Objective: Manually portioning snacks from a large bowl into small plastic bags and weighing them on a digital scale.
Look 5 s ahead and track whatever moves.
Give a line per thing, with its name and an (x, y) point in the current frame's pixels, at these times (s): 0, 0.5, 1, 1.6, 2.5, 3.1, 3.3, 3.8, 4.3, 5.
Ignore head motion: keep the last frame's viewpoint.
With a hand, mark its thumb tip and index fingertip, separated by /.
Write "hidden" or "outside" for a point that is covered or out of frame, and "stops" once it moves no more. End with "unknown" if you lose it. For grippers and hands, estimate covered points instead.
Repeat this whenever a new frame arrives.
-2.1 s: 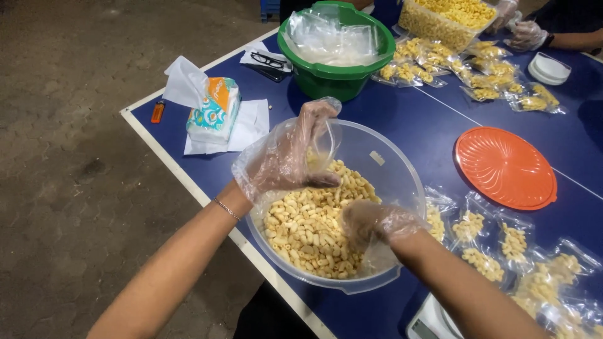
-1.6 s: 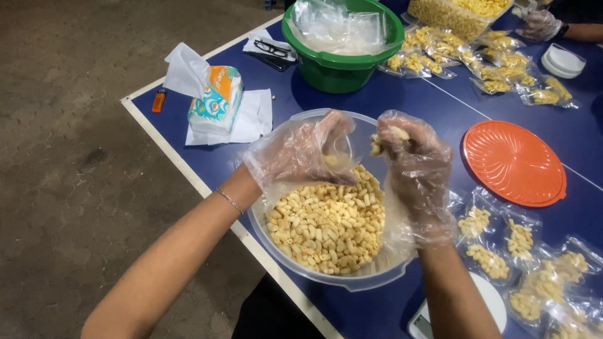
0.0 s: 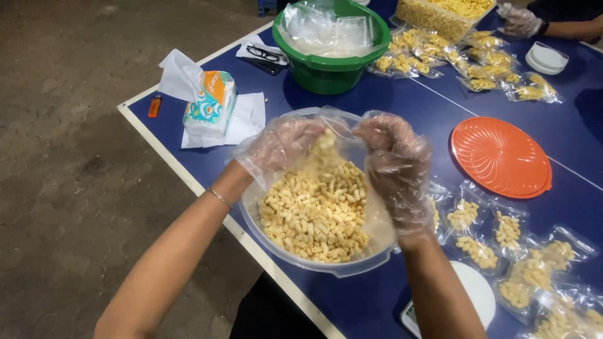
small clear zip bag for snacks: (326, 149) (326, 165) (328, 163) (330, 163) (331, 165) (320, 139) (318, 134) (320, 155) (326, 159) (328, 162)
left hand: (325, 128)/(324, 134) (316, 155)/(316, 159) (312, 161)/(325, 153) (344, 151)/(342, 148) (338, 166)/(347, 145) (347, 172)/(335, 126) (347, 162)/(346, 100) (333, 179)/(345, 133) (336, 192)/(344, 131) (334, 202)/(343, 139)
right hand: (361, 131)/(358, 127) (348, 157)/(363, 167) (358, 168)/(346, 159) (349, 145)/(340, 154) (349, 171)/(338, 158) (352, 154)/(342, 155) (330, 206)/(327, 199) (332, 198)/(334, 200) (351, 138)/(344, 127) (338, 142)/(330, 135)

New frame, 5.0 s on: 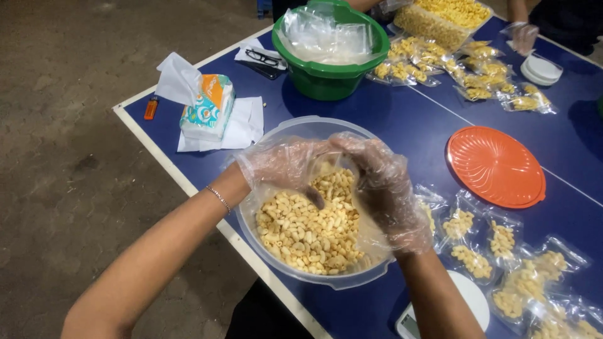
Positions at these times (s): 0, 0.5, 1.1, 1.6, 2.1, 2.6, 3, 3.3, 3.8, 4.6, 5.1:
small clear zip bag for snacks: (326, 169) (325, 162) (329, 158) (328, 166) (331, 158) (328, 170) (330, 162) (322, 162) (319, 148) (325, 141) (322, 143)
left hand: (332, 210)/(341, 146) (321, 192)/(335, 150) (331, 179)/(332, 157) (331, 194)/(312, 170) (337, 176)/(322, 163) (339, 176)/(343, 152) (333, 171)/(336, 153) (338, 156)/(327, 164) (322, 123)/(322, 138) (323, 131)/(340, 122) (316, 122)/(317, 124)
right hand: (337, 150)/(329, 143) (343, 152)/(341, 147) (360, 149)/(353, 148) (382, 181)/(373, 151) (347, 152)/(361, 140) (338, 139)/(344, 132) (338, 142)/(340, 141) (333, 148)/(333, 153) (353, 140)/(354, 138) (339, 257)/(346, 229) (321, 195)/(314, 200)

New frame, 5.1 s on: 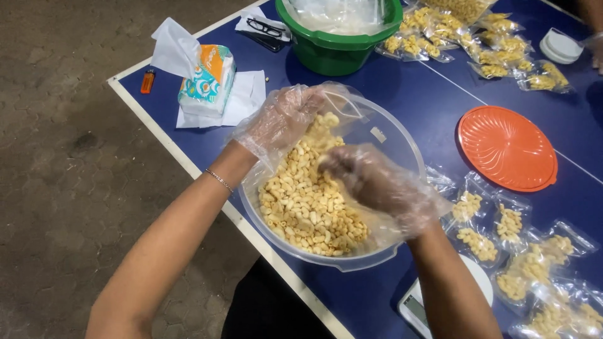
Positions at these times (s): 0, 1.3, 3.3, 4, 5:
small clear zip bag for snacks: (330, 121) (333, 137) (329, 119) (338, 139) (335, 136)
left hand: (325, 97)/(325, 100) (327, 113)/(345, 110) (320, 93)/(344, 89) (337, 142)/(348, 137) (305, 107)/(334, 111)
right hand: (328, 175)/(320, 180) (383, 122)/(380, 104) (338, 193)/(337, 204) (454, 158)/(410, 113) (425, 128)/(382, 109)

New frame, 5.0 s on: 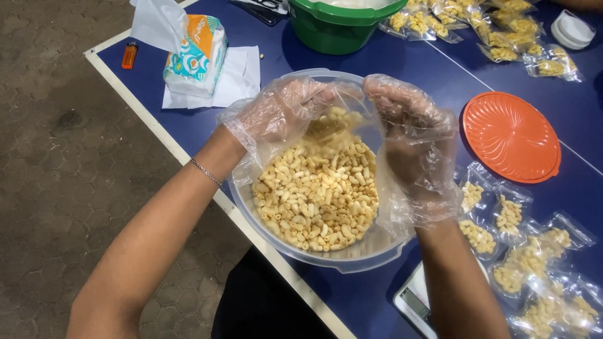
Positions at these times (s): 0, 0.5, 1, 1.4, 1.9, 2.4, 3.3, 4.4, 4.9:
small clear zip bag for snacks: (334, 122) (338, 125) (345, 104) (341, 112) (337, 113) (348, 118) (332, 137) (337, 123) (338, 141)
left hand: (303, 89)/(334, 95) (223, 148)/(243, 90) (326, 86)/(328, 90) (353, 111)/(370, 66) (354, 139)/(367, 68) (350, 148)/(355, 111) (351, 157)/(353, 107) (319, 134)/(319, 139) (325, 135)/(350, 119)
right hand: (447, 123)/(396, 97) (375, 103)/(371, 75) (376, 111)/(381, 95) (390, 98)/(403, 74) (362, 113)/(356, 111) (363, 115)/(359, 114) (353, 127)/(321, 117) (369, 119)/(364, 94) (359, 150)/(326, 128)

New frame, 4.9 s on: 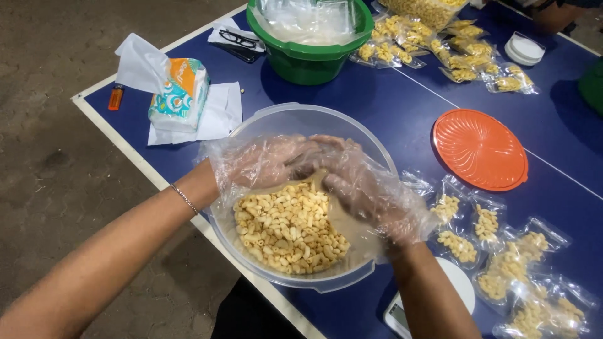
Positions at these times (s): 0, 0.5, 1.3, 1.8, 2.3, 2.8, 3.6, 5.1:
small clear zip bag for snacks: (313, 168) (319, 153) outside outside (459, 304) (458, 301) (458, 301) (454, 295)
left hand: (300, 164)/(323, 147) (310, 159)/(326, 143) outside/(582, 338) (535, 329)/(520, 321) (433, 287)/(438, 268) (395, 295)/(401, 292) (389, 293)/(396, 290) (431, 232)/(470, 250)
right hand: (330, 176)/(299, 158) (348, 158)/(327, 147) outside outside (494, 307)/(491, 309) (490, 298)/(484, 299) outside outside

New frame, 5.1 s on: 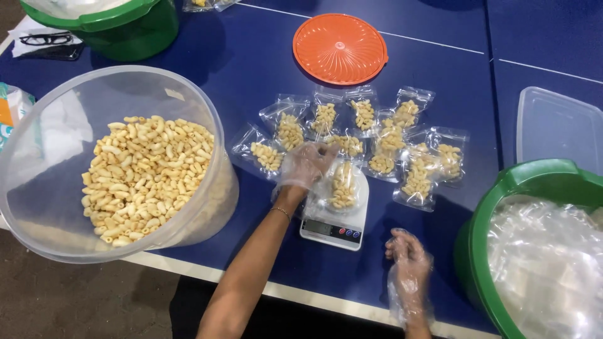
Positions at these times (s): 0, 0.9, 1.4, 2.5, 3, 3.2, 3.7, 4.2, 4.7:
small clear zip bag for snacks: (343, 186) (350, 223) (360, 229) (349, 212) (360, 210) (359, 210) (360, 212) (364, 212) (351, 221)
left hand: (305, 143)/(338, 142) (335, 218)/(331, 217) (349, 227)/(361, 219) (332, 211)/(347, 203) (353, 210)/(364, 208) (351, 211)/(364, 200) (356, 212)/(365, 203) (346, 215)/(354, 204) (330, 216)/(339, 208)
right hand: (397, 239)/(392, 235) (368, 230)/(373, 218) (380, 224)/(383, 230) (363, 215)/(369, 208) (388, 203)/(384, 208) (377, 208)/(380, 206) (385, 207)/(381, 211) (402, 208)/(414, 206) (377, 215)/(377, 217)

